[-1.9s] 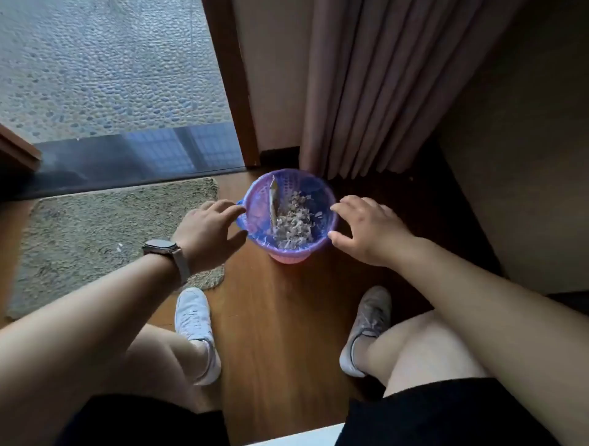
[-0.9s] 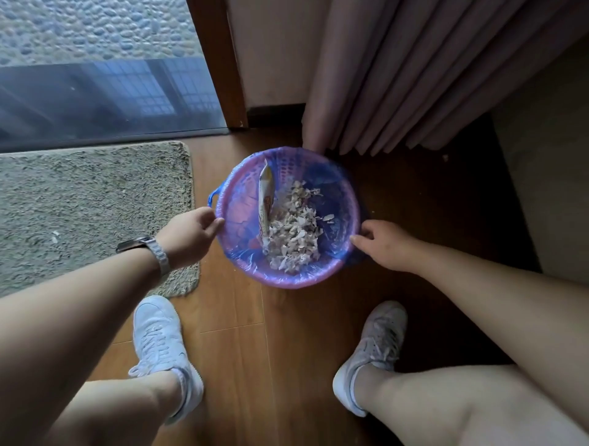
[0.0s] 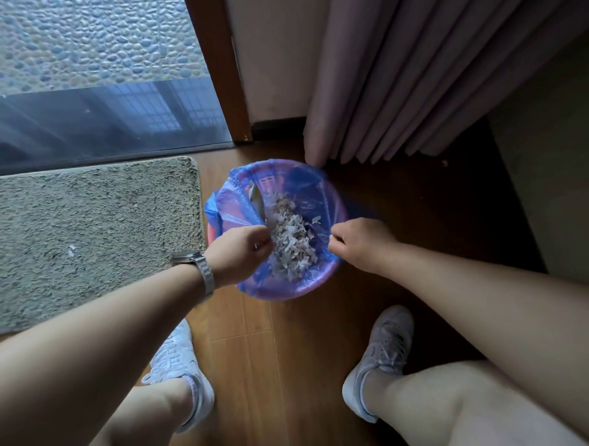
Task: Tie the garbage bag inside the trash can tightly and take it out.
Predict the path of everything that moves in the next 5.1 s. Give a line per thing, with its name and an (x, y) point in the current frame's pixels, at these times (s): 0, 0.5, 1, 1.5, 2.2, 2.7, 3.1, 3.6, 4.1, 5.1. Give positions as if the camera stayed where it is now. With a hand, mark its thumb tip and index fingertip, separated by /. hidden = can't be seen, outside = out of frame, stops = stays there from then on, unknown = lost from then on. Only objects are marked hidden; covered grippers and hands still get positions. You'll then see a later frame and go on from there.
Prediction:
blue plastic garbage bag: (281, 230) (290, 219) (287, 220) (291, 239) (290, 221) (289, 221) (292, 222) (288, 229) (294, 217) (286, 251)
left hand: (274, 242)/(261, 251) (245, 207)/(224, 190) (230, 195)/(223, 201) (279, 195)/(273, 202) (253, 211)/(247, 213) (246, 174)/(218, 168) (247, 180)/(246, 182) (253, 163)/(244, 169) (287, 170)/(265, 170) (224, 239)/(221, 247)
right hand: (331, 237)/(348, 248) (344, 225)/(360, 221) (343, 214)/(348, 217) (316, 232)/(319, 231) (345, 213)/(343, 202) (347, 206)/(356, 213) (346, 203)/(351, 216) (338, 195)/(345, 204) (333, 184)/(340, 192) (324, 249)/(325, 251)

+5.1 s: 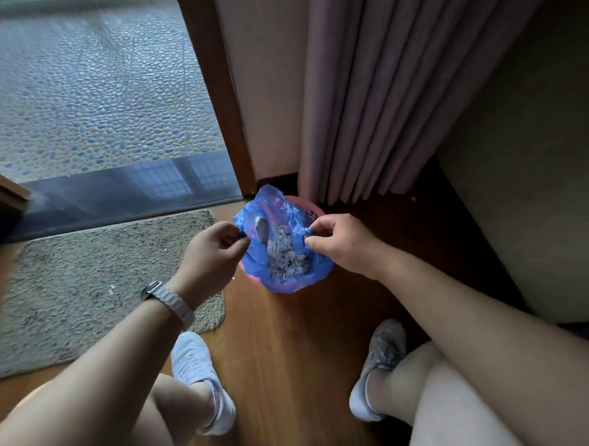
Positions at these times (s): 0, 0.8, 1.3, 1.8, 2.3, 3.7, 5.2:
blue plastic garbage bag: (284, 245) (281, 217) (283, 229) (280, 228) (287, 221) (282, 228) (285, 201)
left hand: (247, 239)/(246, 243) (263, 180)/(266, 177) (282, 195)/(279, 178) (276, 181)/(283, 180) (271, 174)/(272, 173) (275, 190)/(272, 181) (211, 180)/(214, 183)
right hand: (307, 240)/(308, 242) (296, 186)/(291, 180) (282, 196)/(270, 183) (279, 183)/(272, 184) (314, 162)/(310, 165) (284, 206)/(274, 182) (360, 169)/(364, 167)

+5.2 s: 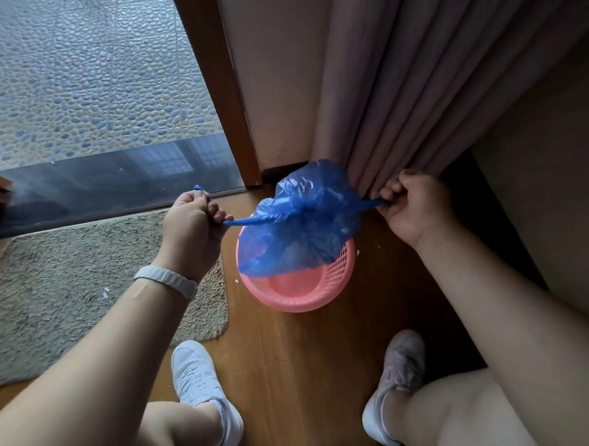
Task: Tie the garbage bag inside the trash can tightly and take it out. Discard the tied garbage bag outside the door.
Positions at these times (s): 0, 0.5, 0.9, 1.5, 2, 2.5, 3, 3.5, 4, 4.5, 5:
blue plastic garbage bag: (299, 221) (294, 254) (286, 261) (289, 254) (279, 219) (276, 132) hidden hidden hidden hidden hidden
left hand: (206, 192)/(208, 200) (256, 203)/(260, 207) (296, 209)/(302, 190) (290, 178)/(292, 184) (257, 137)/(261, 135) outside unknown
right hand: (395, 177)/(403, 177) (331, 187)/(330, 190) (294, 191)/(288, 193) (273, 235)/(289, 188) (276, 198)/(284, 194) (279, 149)/(299, 144) unknown

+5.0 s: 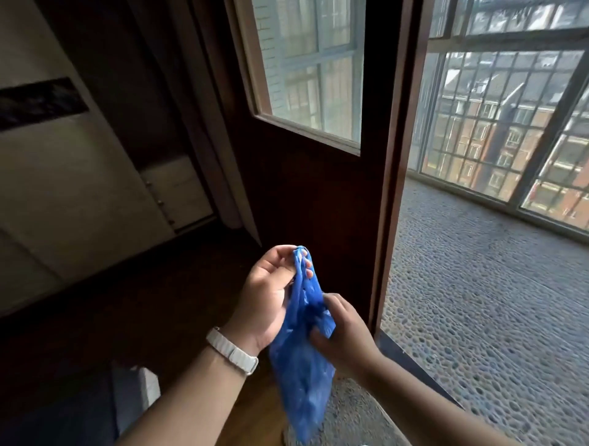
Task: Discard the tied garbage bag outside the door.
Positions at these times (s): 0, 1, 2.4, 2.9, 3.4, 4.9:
blue plastic garbage bag: (303, 354) (231, 228) (145, 165) (94, 171) (44, 175) outside
left hand: (297, 260)/(303, 253) (204, 172)/(205, 163) (115, 138)/(117, 133) (60, 146)/(60, 143) (10, 148)/(9, 148) outside
right hand: (313, 329)/(312, 302) (236, 219)/(232, 205) (146, 167)/(141, 162) (98, 172)/(95, 170) (48, 175)/(45, 175) outside

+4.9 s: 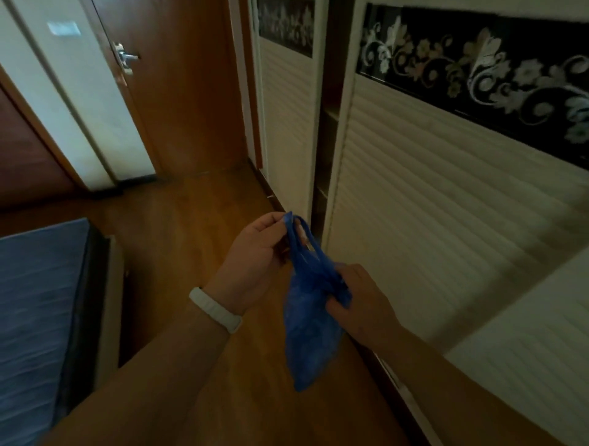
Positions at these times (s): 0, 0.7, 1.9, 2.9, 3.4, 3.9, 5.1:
blue plastic garbage bag: (313, 315) (269, 226) (216, 158) (182, 127) (156, 128) (124, 123) (107, 142)
left hand: (290, 218)/(304, 227) (246, 129)/(253, 132) (179, 72)/(184, 71) (150, 54)/(154, 51) (113, 57)/(116, 54) (72, 53)/(76, 52) (69, 80)/(73, 81)
right hand: (325, 293)/(329, 269) (276, 180)/(276, 168) (206, 111)/(206, 106) (173, 82)/(173, 79) (138, 85)/(137, 81) (101, 79)/(100, 75) (90, 103)/(93, 104)

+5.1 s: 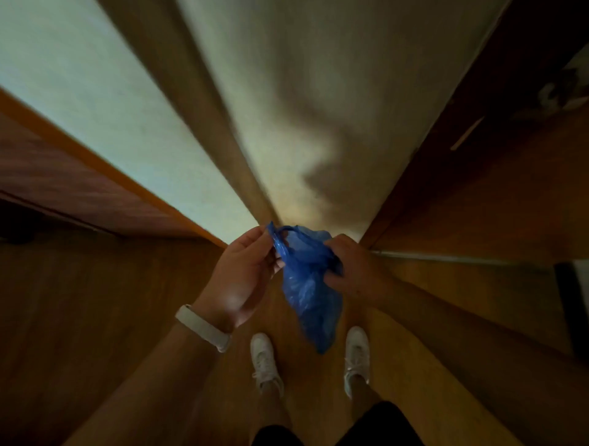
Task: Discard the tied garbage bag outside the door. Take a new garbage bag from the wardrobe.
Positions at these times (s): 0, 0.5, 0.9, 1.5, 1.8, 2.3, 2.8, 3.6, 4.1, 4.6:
blue plastic garbage bag: (311, 285) (321, 284) (320, 273) (322, 276) (322, 276) (322, 276) (322, 276) hidden hidden hidden
left hand: (279, 230)/(295, 240) (293, 250)/(300, 250) (302, 252)/(308, 251) (306, 264)/(307, 257) (319, 263)/(321, 254) (334, 289)/(338, 265) outside/(535, 403) unknown
right hand: (322, 273)/(322, 254) (323, 271)/(324, 258) (324, 266)/(325, 261) (336, 271)/(337, 260) (344, 267)/(347, 259) (367, 302)/(384, 277) outside unknown

